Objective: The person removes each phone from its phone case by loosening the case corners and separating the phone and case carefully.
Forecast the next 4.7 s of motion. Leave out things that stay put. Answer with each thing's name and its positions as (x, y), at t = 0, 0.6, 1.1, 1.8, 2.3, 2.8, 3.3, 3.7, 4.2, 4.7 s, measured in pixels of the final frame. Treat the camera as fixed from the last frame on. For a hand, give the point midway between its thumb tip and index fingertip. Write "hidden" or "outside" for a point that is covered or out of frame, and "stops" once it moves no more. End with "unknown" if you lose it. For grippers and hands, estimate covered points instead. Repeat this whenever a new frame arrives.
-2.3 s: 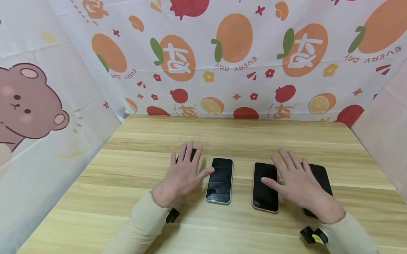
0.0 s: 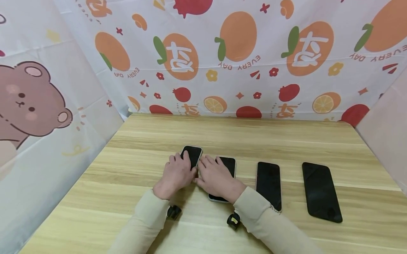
black-screen smartphone: (190, 161) (187, 166) (188, 164) (194, 164) (211, 165) (225, 168) (233, 174) (233, 173) (232, 172) (235, 171)
light blue phone case: (198, 162) (188, 166) (189, 164) (194, 164) (210, 166) (224, 169) (231, 174) (232, 174) (231, 172) (235, 172)
left hand: (178, 161) (174, 157) (177, 153) (182, 151) (198, 153) (212, 157) (220, 161) (220, 161) (220, 158) (222, 158)
right hand: (185, 171) (186, 170) (187, 171) (191, 167) (213, 154) (227, 152) (236, 154) (237, 153) (238, 152) (242, 150)

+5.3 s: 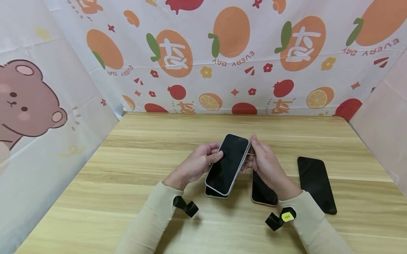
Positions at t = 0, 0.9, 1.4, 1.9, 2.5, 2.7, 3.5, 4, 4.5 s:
black-screen smartphone: (228, 164) (223, 145) stops
light blue phone case: (229, 166) (223, 146) (222, 147) (221, 145) (222, 146) (222, 147) (221, 146) (217, 147) (209, 144)
left hand: (216, 151) (205, 138) (205, 138) (204, 138) (204, 139) stops
right hand: (234, 144) (222, 158) (221, 160) (219, 159) (220, 161) (220, 161) (223, 154) stops

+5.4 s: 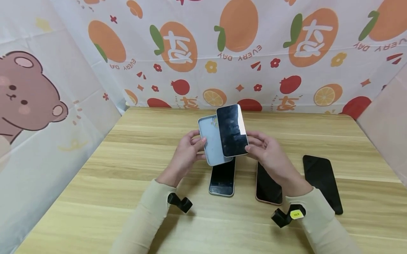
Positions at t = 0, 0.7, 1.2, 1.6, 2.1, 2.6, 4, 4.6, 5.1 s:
black-screen smartphone: (233, 131) (234, 125) (227, 126) (225, 128) stops
light blue phone case: (213, 141) (199, 144) (192, 150) (190, 157) (188, 163) (188, 163) (193, 162) stops
left hand: (194, 134) (181, 138) (175, 143) (174, 147) (173, 151) (175, 153) (177, 152) (196, 148) (202, 156)
right hand: (234, 139) (235, 132) (227, 132) (223, 133) (221, 134) (222, 134) (225, 132) (228, 142) (224, 160)

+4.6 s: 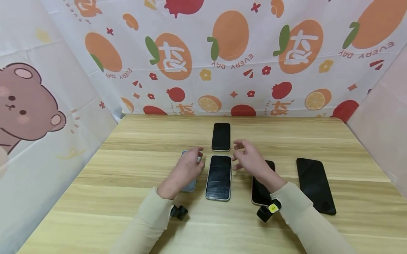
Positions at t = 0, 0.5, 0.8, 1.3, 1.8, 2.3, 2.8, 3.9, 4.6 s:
black-screen smartphone: (219, 178) (219, 178) (219, 177) (220, 175) (220, 174) (221, 174) (227, 174) (229, 175) (225, 168)
light blue phone case: (219, 179) (219, 179) (219, 178) (220, 176) (220, 175) (221, 174) (227, 175) (229, 176) (225, 169)
left hand: (193, 154) (198, 161) (199, 162) (202, 162) (206, 163) (207, 163) (213, 161) (215, 159) (211, 155)
right hand: (223, 148) (220, 166) (218, 168) (217, 169) (216, 168) (216, 166) (228, 153) (231, 149) (226, 148)

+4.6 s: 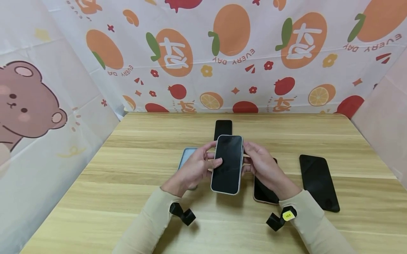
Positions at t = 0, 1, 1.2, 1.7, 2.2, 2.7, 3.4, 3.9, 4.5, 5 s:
black-screen smartphone: (227, 164) (219, 151) (219, 151) (218, 151) (219, 150) (219, 151) (221, 154) (221, 153) (224, 152) (230, 148)
light blue phone case: (227, 165) (219, 151) (219, 151) (219, 151) (220, 151) (219, 152) (213, 155) (209, 152) (210, 150) (214, 150)
left hand: (212, 151) (200, 140) (200, 140) (201, 140) (201, 140) (202, 142) (203, 146) (202, 145) (202, 144) (200, 142)
right hand: (228, 144) (217, 164) (218, 163) (218, 163) (218, 164) (218, 162) (218, 158) (217, 158) (223, 155) (230, 150)

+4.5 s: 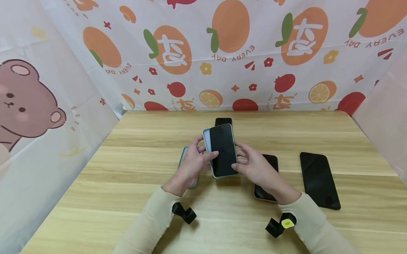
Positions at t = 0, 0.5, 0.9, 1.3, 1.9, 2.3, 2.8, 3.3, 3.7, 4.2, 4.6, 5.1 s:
black-screen smartphone: (223, 150) (230, 146) (236, 143) (244, 138) (246, 135) stops
light blue phone case: (209, 149) (213, 148) (216, 148) (217, 157) (220, 165) (220, 169) (220, 170) stops
left hand: (202, 143) (199, 140) (198, 140) (196, 146) (202, 153) (204, 158) (205, 161) (204, 165) (204, 162) (213, 158) (226, 158) (237, 164)
right hand: (222, 153) (230, 149) (236, 145) (242, 139) (244, 135) (245, 135) (246, 135) (247, 133) (249, 130) (256, 135) (260, 147) (265, 159)

